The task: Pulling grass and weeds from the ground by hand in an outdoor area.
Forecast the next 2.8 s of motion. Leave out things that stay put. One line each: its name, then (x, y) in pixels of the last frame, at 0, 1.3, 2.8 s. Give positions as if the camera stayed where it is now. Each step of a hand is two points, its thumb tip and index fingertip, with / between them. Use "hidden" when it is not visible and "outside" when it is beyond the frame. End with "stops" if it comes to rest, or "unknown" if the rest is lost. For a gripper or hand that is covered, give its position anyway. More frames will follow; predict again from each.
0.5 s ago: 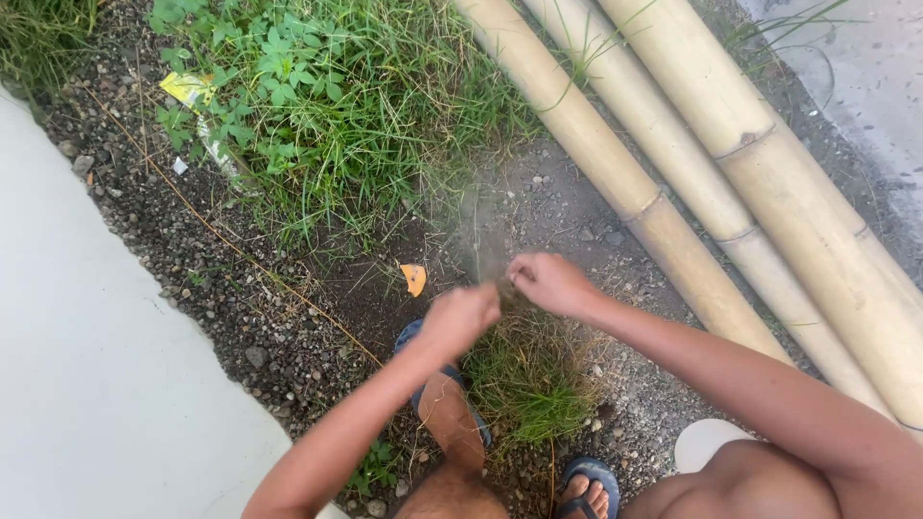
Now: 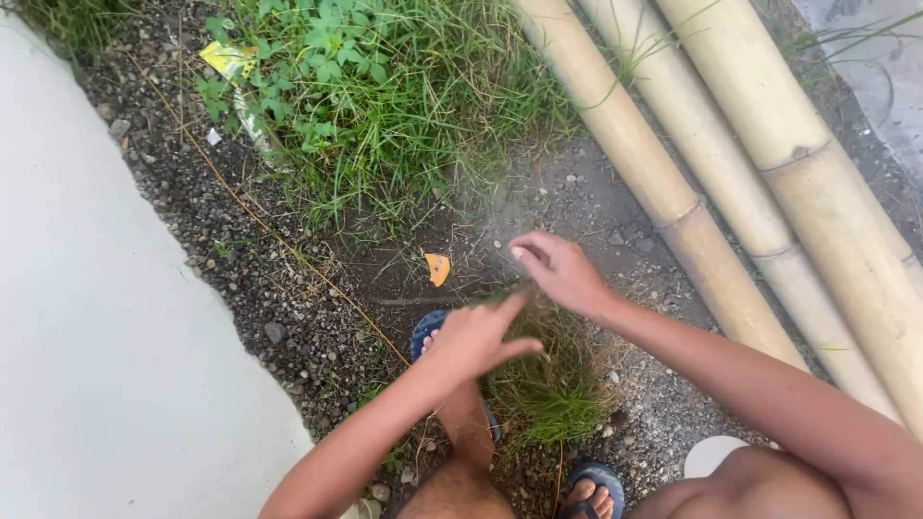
left hand: (542, 348)/(527, 300) (477, 309)/(452, 259) (482, 305)/(484, 313)
right hand: (515, 258)/(503, 252) (448, 327)/(445, 313) (475, 280)/(452, 267)

